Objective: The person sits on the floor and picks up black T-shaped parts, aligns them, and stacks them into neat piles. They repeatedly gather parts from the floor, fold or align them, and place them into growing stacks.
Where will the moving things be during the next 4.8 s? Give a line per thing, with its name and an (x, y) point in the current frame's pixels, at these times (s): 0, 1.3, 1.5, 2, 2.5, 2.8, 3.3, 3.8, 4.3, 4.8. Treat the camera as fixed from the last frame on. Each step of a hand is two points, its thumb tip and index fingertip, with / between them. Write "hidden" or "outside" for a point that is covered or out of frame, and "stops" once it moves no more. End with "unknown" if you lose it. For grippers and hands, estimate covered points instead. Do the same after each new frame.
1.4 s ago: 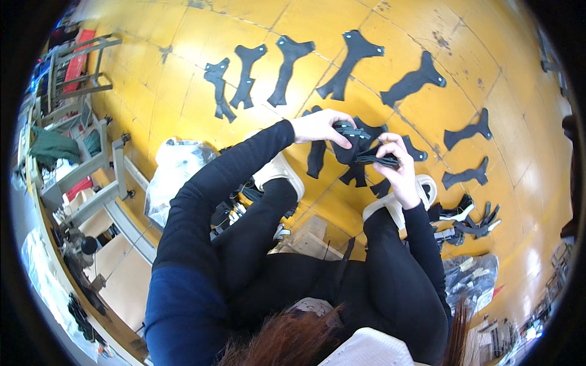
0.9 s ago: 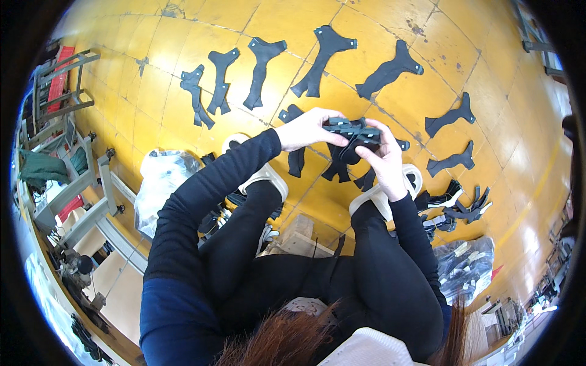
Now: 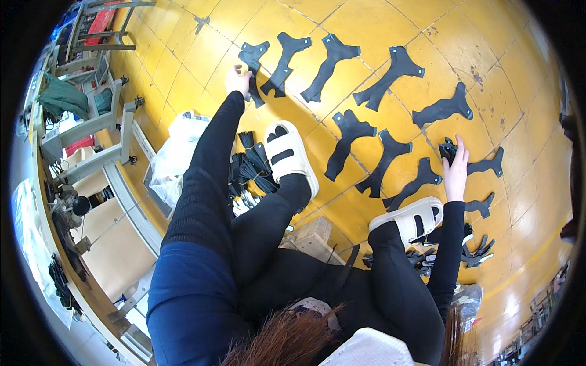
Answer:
stack of small black fabric pieces: (448, 151) (432, 144) (433, 144) (433, 151) (443, 143) (450, 142) (448, 142) (415, 139) (368, 137) (376, 140)
small black fabric piece: (247, 70) (288, 34) (374, 79) hidden hidden hidden hidden hidden hidden hidden
left hand: (253, 72)/(242, 67) (295, 40)/(290, 39) (373, 87)/(369, 85) (416, 157)/(422, 134) (301, 167)/(303, 163) (285, 182)/(287, 177) (277, 189)/(277, 189) (336, 166)/(344, 146) (368, 164)/(383, 144) (384, 169)/(389, 149)
right hand: (447, 159)/(458, 136) (431, 153)/(441, 140) (427, 153)/(432, 141) (432, 156)/(439, 144) (439, 151)/(454, 141) (445, 150)/(461, 144) (443, 153)/(458, 147) (409, 156)/(410, 134) (374, 160)/(398, 124) (390, 163)/(409, 137)

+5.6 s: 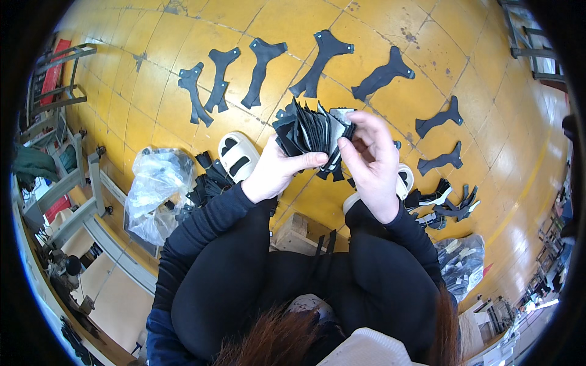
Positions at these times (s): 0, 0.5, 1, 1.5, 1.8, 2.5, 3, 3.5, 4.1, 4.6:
stack of small black fabric pieces: (313, 134) (318, 138) (319, 145) (317, 150) (313, 148) (321, 141) (322, 139) (316, 139) (396, 109) (404, 110)
left hand: (326, 156)/(325, 133) (324, 161)/(326, 136) (317, 165)/(321, 141) (316, 170)/(324, 143) (317, 168)/(323, 148) (328, 165)/(328, 149) (329, 162)/(321, 131) (318, 174)/(329, 143) (230, 102)/(223, 96) (220, 99)/(211, 93)
right hand: (340, 142)/(341, 130) (337, 144)/(342, 134) (338, 145)/(340, 138) (332, 153)/(336, 144) (339, 151)/(333, 143) (328, 153)/(335, 135) (323, 151)/(328, 127) (324, 155)/(338, 104) (396, 111)/(410, 97) (404, 109)/(421, 97)

